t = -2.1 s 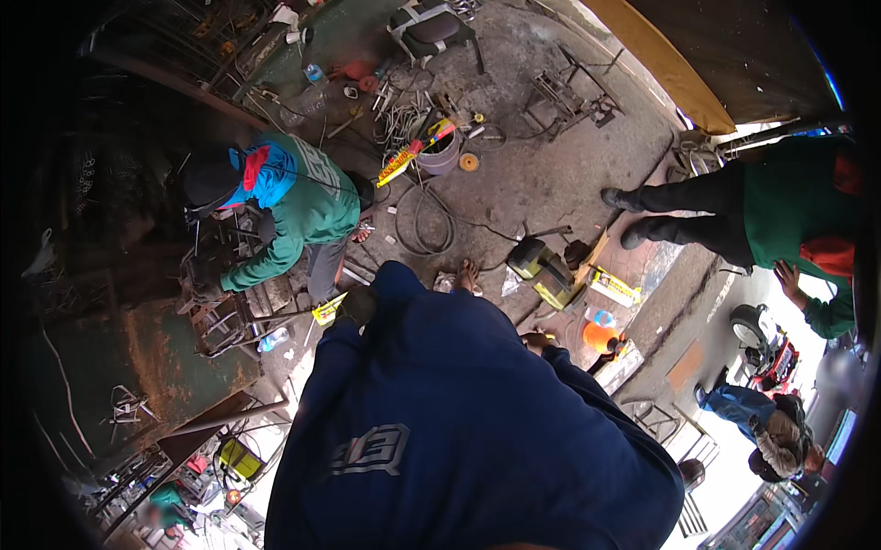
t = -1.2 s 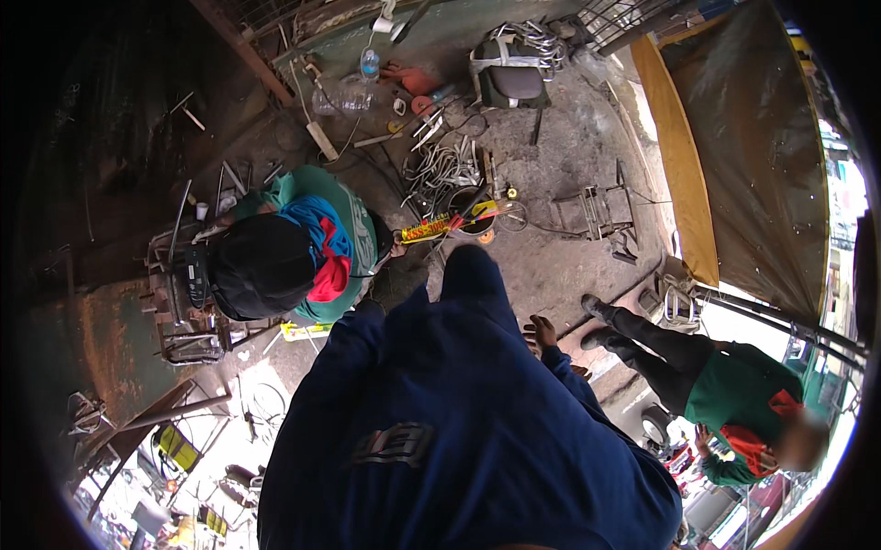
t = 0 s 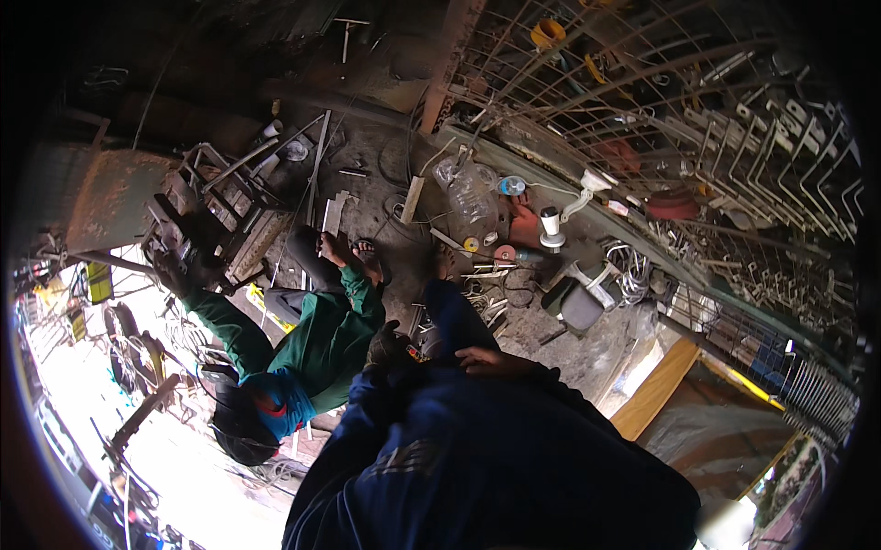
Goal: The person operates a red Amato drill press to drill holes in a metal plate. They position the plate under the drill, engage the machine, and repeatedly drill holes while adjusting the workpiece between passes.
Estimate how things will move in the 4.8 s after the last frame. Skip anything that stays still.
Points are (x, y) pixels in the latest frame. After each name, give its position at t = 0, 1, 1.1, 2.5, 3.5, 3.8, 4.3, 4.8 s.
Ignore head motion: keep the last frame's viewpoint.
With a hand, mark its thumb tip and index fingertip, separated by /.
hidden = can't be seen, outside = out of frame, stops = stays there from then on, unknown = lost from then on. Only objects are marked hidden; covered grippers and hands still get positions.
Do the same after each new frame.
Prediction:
left hand: (404, 339)/(396, 327) (367, 135)/(368, 132) (371, 117)/(373, 113) outside outside outside (713, 3)/(718, 7) outside
right hand: (464, 371)/(452, 352) (381, 106)/(378, 88) (374, 91)/(373, 75) (482, 53)/(472, 56) outside outside outside outside

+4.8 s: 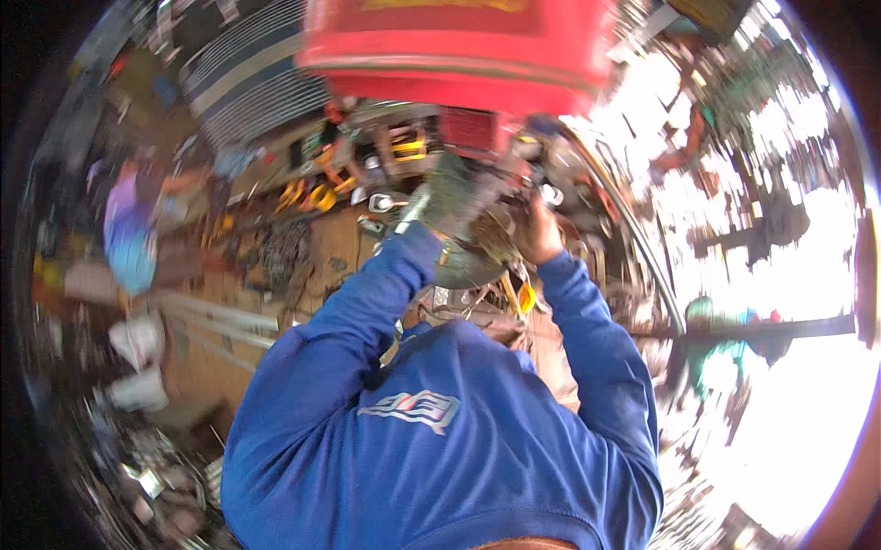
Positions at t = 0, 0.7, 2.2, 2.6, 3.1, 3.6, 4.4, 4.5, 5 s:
metal chuck key: hidden hidden hidden (507, 196) (487, 211) hidden hidden hidden hidden
dark drill chuck: (479, 181) (523, 180) (507, 174) (480, 182) (478, 178) (477, 177) (472, 179) (467, 178) (458, 178)
left hand: (510, 173)/(498, 156) (547, 132)/(545, 113) (523, 182)/(529, 154) (486, 180)/(483, 164) (481, 152)/(484, 138) (503, 148)/(507, 136) (488, 156)/(499, 142) (486, 156)/(494, 141) (474, 156)/(475, 132)
right hand: (501, 213)/(516, 185) (536, 215)/(538, 190) (543, 204)/(546, 185) (513, 210)/(517, 198) (494, 215)/(492, 200) (491, 212)/(510, 184) (472, 188)/(486, 162) (469, 187)/(485, 158) (486, 173)/(470, 167)

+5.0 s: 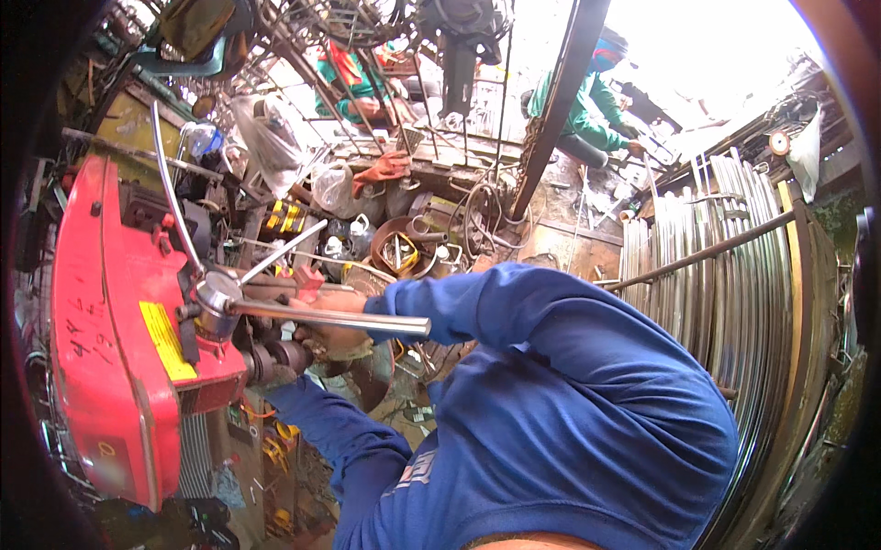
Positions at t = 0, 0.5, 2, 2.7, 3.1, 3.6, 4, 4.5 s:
metal chuck key: hidden (313, 314) (315, 341) (312, 315) (328, 339) hidden hidden hidden
left hand: (270, 330)/(253, 315) (286, 344)/(256, 332) (284, 336)/(267, 331) (291, 312)/(275, 291) (285, 306)/(267, 288) (275, 286)/(261, 270) (268, 302)/(255, 285) (280, 305)/(268, 288)
right hand: (294, 317)/(285, 325) (327, 310)/(316, 302) (333, 330)/(316, 327) (317, 325)/(304, 315) (326, 337)/(316, 331) (313, 328)/(291, 310) (318, 328)/(303, 306) (329, 329)/(323, 313)

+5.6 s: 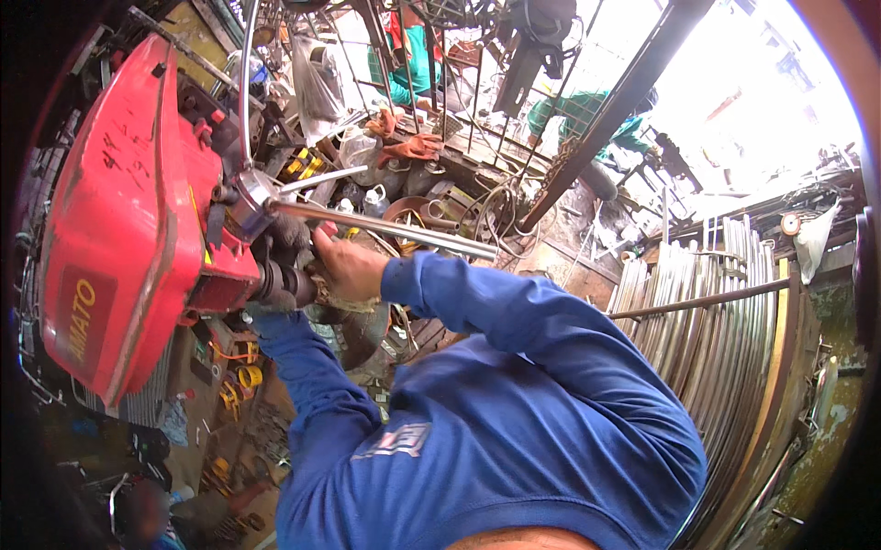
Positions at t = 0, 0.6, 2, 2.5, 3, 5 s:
flat metal plate with holes: (302, 343) (302, 343) (302, 343) (302, 343) (306, 301) (329, 320)
worn wooden backing block: (344, 300) (344, 300) (352, 283) (351, 286) (363, 280) (363, 280)
drill press feed handle with chrome spokes: (383, 227) (383, 227) (285, 139) hidden hidden (278, 107)
left hand: (282, 232)/(277, 214) (289, 353)/(284, 331) (369, 281)/(303, 258) (367, 275)/(310, 260) (338, 346)/(302, 332) (347, 371)/(320, 346)
right hand: (321, 273)/(316, 244) (342, 355)/(320, 331) outside unknown

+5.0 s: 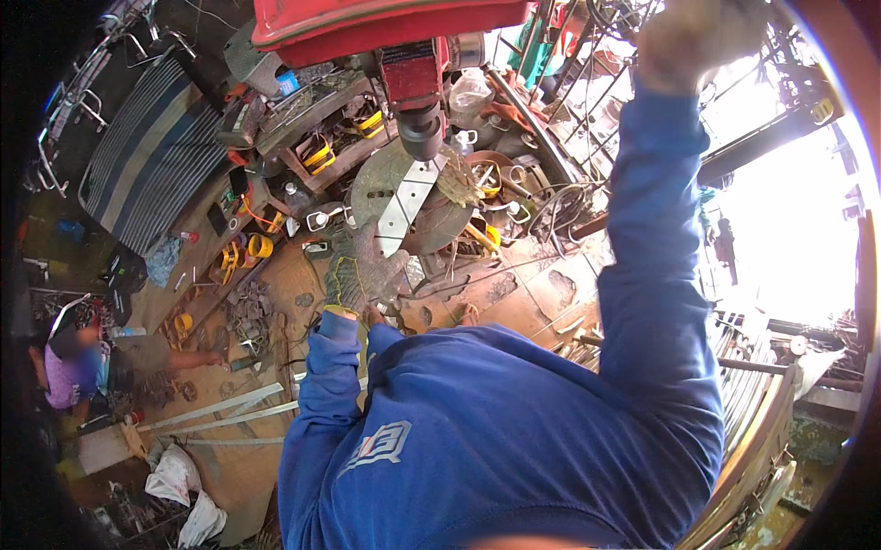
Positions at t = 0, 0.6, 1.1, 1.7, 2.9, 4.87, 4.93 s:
worn wooden backing block: (456, 183) (445, 198) stops
drill press feed handle with chrome spokes: (578, 4) (581, 49) (581, 49) (564, 41) (566, 103) (530, 24) (530, 24)
left hand: (398, 259)/(382, 225) (400, 253)/(386, 222) (394, 250)/(385, 211) (399, 253)/(385, 217) (374, 240)/(367, 203) (390, 251)/(372, 220) (383, 248)/(371, 210)
right hand: (581, 25)/(602, 10) (437, 221)/(461, 193) (580, 178)/(613, 157) (708, 48)/(701, 31) (642, 156)/(630, 129) (393, 123)/(417, 105) (397, 124)/(413, 109)

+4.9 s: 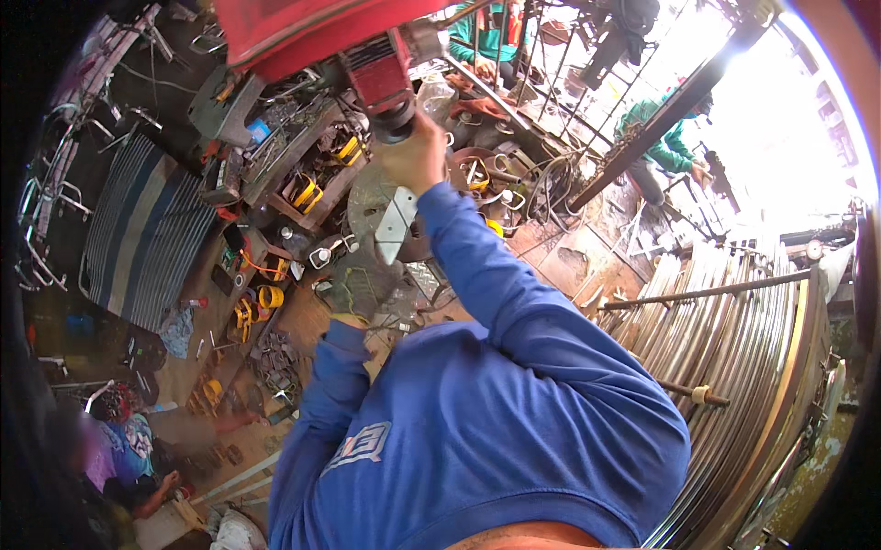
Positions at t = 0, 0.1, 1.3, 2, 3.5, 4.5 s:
flat metal plate with holes: (395, 223) (396, 216) (394, 199) (393, 195) stops
drill press feed handle with chrome spokes: (471, 10) (471, 10) (484, 53) (481, 53) outside (501, 61)
left hand: (397, 262)/(372, 237) (390, 261)/(369, 227) (364, 252)/(359, 218) (360, 243)/(353, 212) (362, 252)/(358, 216) (361, 243)/(354, 219)
right hand: (368, 138)/(387, 115) (372, 137)/(383, 120) (508, 71)/(519, 68) (514, 74)/(515, 74) (386, 163)/(382, 128) (531, 86)/(547, 91)

